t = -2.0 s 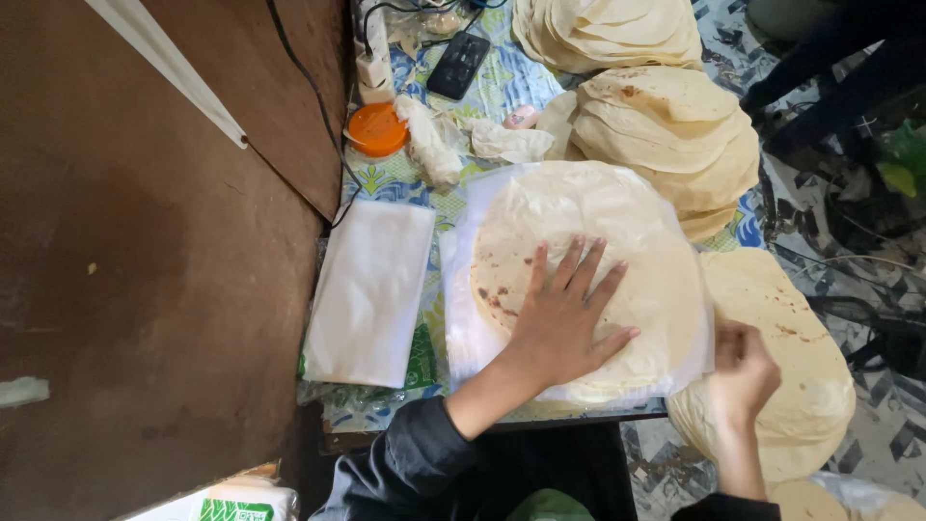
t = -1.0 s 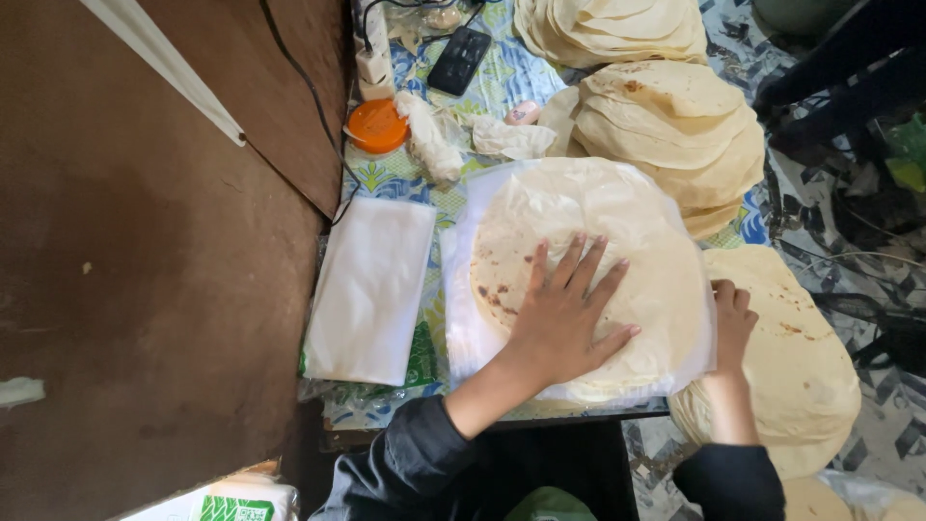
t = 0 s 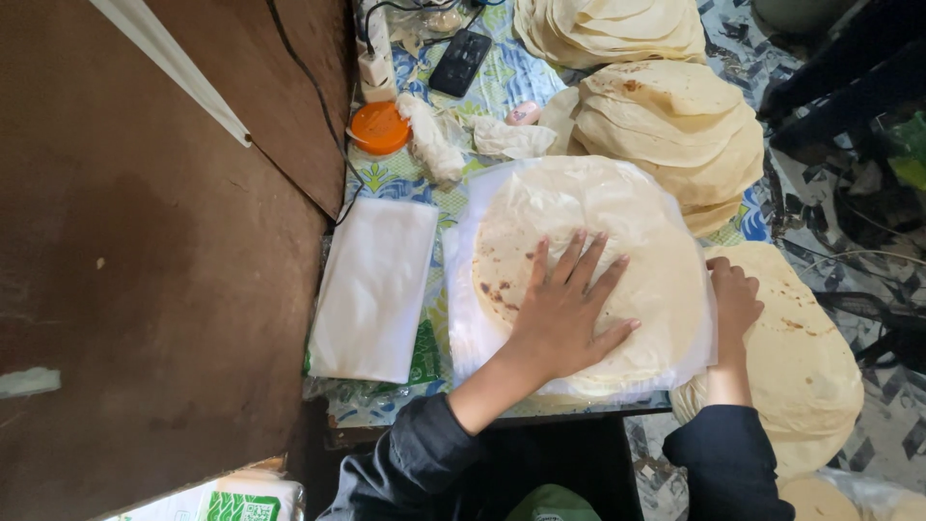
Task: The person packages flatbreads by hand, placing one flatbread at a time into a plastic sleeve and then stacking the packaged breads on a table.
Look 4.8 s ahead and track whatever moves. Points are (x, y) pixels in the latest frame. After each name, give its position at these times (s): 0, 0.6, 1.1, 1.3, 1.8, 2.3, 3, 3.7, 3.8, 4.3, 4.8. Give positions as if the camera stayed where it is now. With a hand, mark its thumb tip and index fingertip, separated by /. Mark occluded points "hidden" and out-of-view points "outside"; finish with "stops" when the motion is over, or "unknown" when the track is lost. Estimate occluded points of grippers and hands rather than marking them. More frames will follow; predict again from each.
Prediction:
flatbread with large brown spots: (787, 352) (786, 321) (788, 358) (785, 356) (791, 360) (786, 356) (798, 353) (791, 355) stops
left hand: (632, 325)/(622, 259) (631, 323)/(619, 257) (631, 326)/(620, 259) (632, 329)/(620, 262) (633, 329)/(622, 261) (631, 329)/(618, 260) (638, 320)/(629, 262) (702, 436)/(690, 367) stops
right hand: (696, 274)/(710, 265) (832, 336)/(819, 331) (716, 293)/(710, 275) (712, 281)/(713, 277) (710, 290)/(710, 288) (710, 285)/(712, 295) (722, 284)/(723, 272) (722, 312)/(719, 296) (723, 314)/(725, 294) (711, 326)/(718, 305) (727, 317)/(727, 304)

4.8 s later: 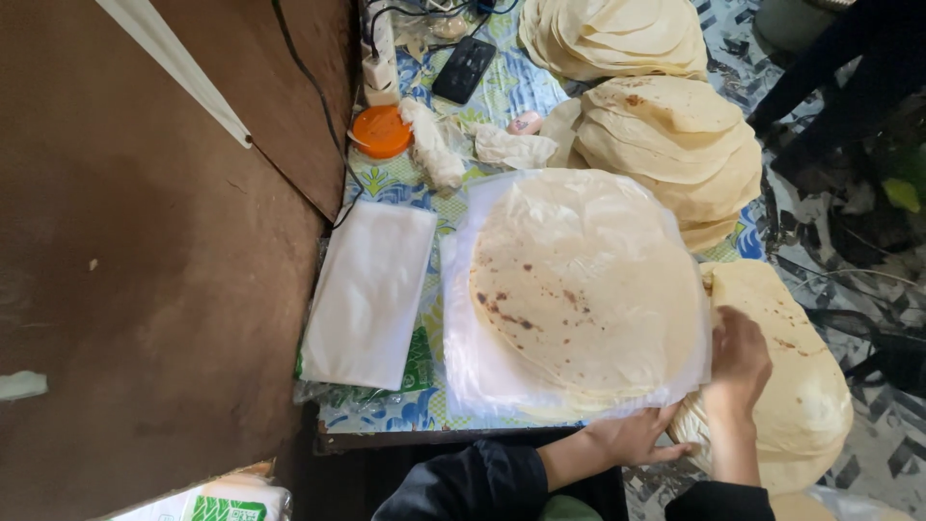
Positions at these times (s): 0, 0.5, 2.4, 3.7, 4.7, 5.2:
flatbread with large brown spots: (784, 373) (783, 369) (906, 451) (594, 284) stops
left hand: (690, 452)/(683, 380) (691, 453)/(689, 378) outside/(753, 400) (507, 231)/(485, 238) (395, 295)/(364, 278) (379, 315)/(349, 288)
right hand: (722, 330)/(723, 318) (721, 322)/(733, 316) outside/(922, 345) (686, 250)/(696, 230) (557, 296)/(556, 239) (554, 300)/(554, 244)

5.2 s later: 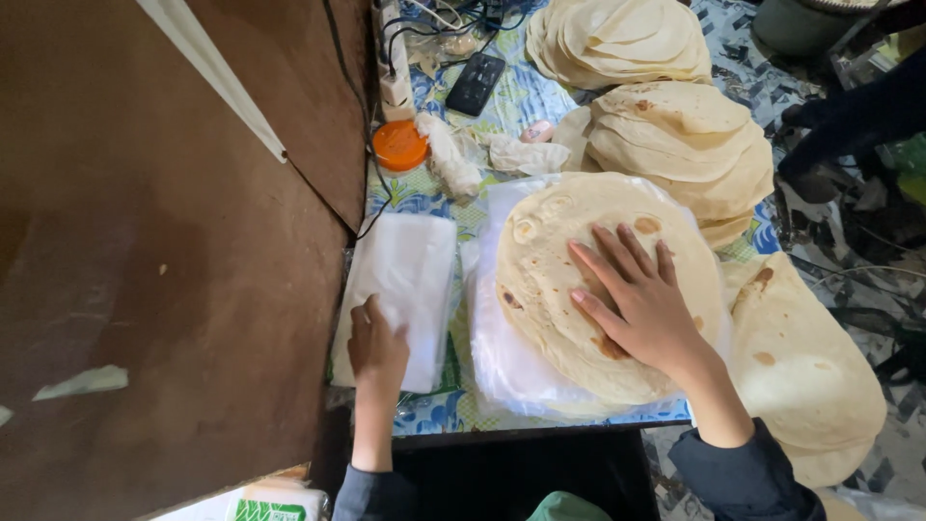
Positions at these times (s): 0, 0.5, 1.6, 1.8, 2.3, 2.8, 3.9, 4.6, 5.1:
clear plastic sleeve: (402, 300) (447, 275) (661, 277) (669, 250) (787, 297) (645, 220) (626, 277) (631, 282) (637, 278)
left hand: (405, 322)/(375, 297) (450, 305)/(442, 285) (420, 281)/(343, 261) (497, 263)/(461, 224) (658, 284)/(653, 248) (556, 209)/(554, 224) (568, 357)/(515, 301) (630, 269)/(590, 221) (611, 265)/(547, 209)
right hand: (578, 298)/(575, 244) (474, 303)/(482, 257) (741, 249)/(734, 239) (713, 266)/(679, 249) (838, 261)/(819, 237) (770, 205)/(777, 170) (737, 310)/(731, 263) (638, 256)/(633, 212) (682, 245)/(692, 197)

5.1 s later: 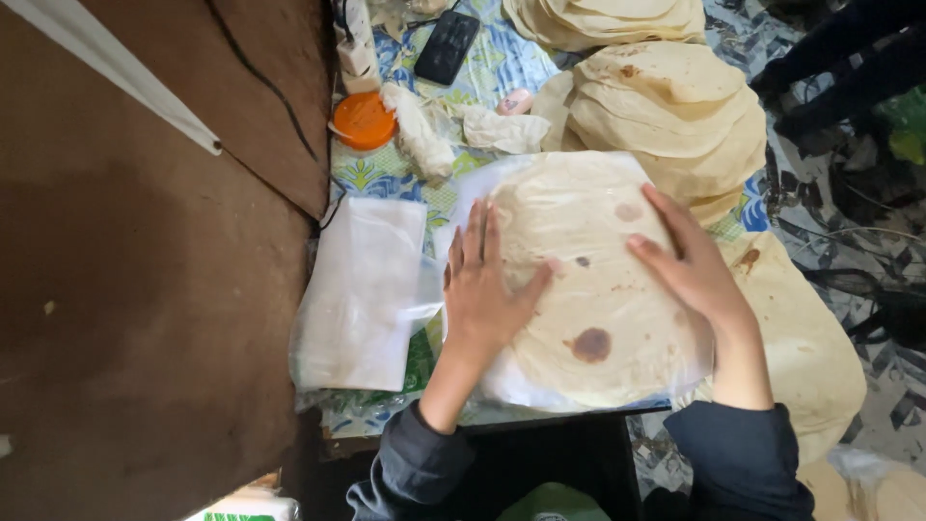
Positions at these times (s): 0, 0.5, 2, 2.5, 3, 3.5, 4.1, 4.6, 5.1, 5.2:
pale flatbread with browned edge: (796, 347) (789, 353) (720, 357) (599, 269) (608, 276) (592, 281) stops
clear plastic sleeve: (362, 294) (362, 294) (362, 294) (362, 294) (362, 294) (362, 294) (349, 298) (433, 267) (669, 327) (669, 336)
left hand: (554, 266)/(488, 204) (539, 258)/(483, 202) (615, 391)/(610, 316) (527, 226)/(490, 146) (506, 239)/(480, 190) (490, 249)/(459, 200) (401, 284)/(370, 259) (401, 305)/(404, 273) (490, 329)/(483, 270) (530, 333)/(541, 336)
right hand: (630, 241)/(643, 188) (692, 269)/(694, 241) outside/(874, 242) (696, 239)/(693, 239) (711, 234)/(702, 234) (675, 245)/(680, 223) (616, 285)/(639, 218) (569, 315)/(558, 259) (681, 310)/(643, 294) (765, 306)/(690, 268)

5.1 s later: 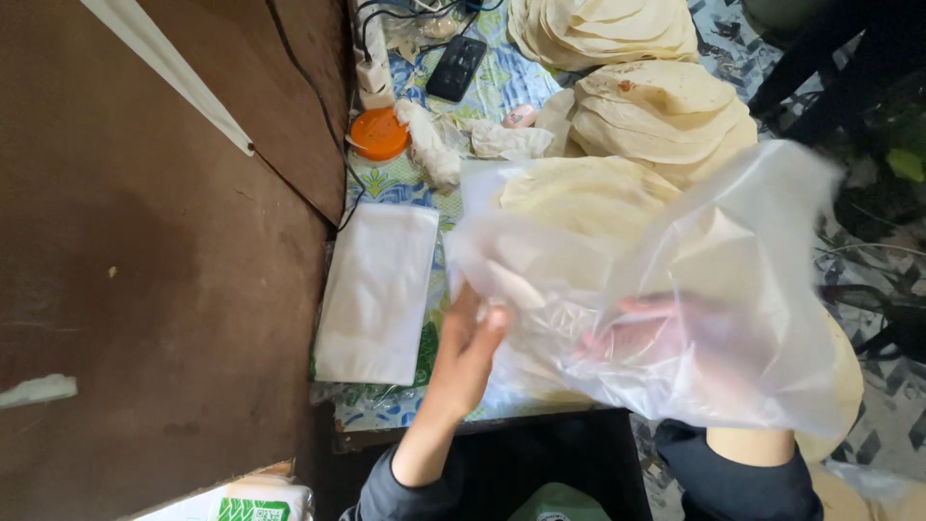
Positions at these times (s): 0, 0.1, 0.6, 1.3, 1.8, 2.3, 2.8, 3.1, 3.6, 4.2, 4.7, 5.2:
clear plastic sleeve: (666, 297) (662, 298) (607, 217) (652, 207) (597, 242) (588, 265) (592, 269) (587, 267) (574, 277) (585, 278) stops
pale lightly speckled flatbread: (839, 369) (839, 369) (839, 369) (839, 369) (839, 369) (839, 369) (839, 369) (839, 369) (839, 369) (839, 369) (774, 348) (777, 341)
left hand: (504, 310)/(497, 260) (540, 319)/(551, 323) (528, 178)/(503, 179) (509, 223)/(480, 132) (512, 276)/(473, 204) (508, 355)/(467, 278) (509, 365)/(490, 301) (485, 353)/(446, 289) (580, 268)/(535, 214) (590, 278)/(521, 210) stops
right hand: (682, 297)/(648, 286) (756, 284)/(686, 250) (701, 254)/(723, 207) (743, 258)/(783, 142) (700, 291)/(708, 213) (698, 340)/(697, 267) (699, 350)/(694, 276) (708, 363)/(711, 265) (573, 249)/(589, 186) (686, 314)/(709, 273) (670, 323)/(694, 286) (780, 330)/(776, 326)

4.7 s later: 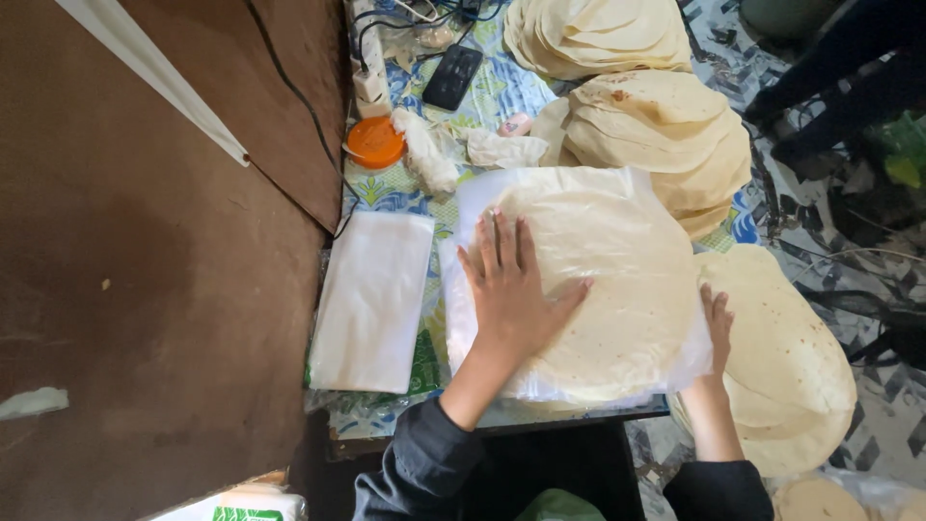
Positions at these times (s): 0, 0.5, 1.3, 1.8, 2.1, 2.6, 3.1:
pale lightly speckled flatbread: (774, 355) (773, 346) (801, 342) (778, 335) (782, 370) (765, 345) (760, 342)
right hand: (668, 327)/(691, 289) (778, 332)/(774, 329) (871, 362)/(861, 349) (806, 336)/(800, 324) (692, 315)/(705, 280) (781, 288)/(784, 289) (820, 305)/(819, 314)

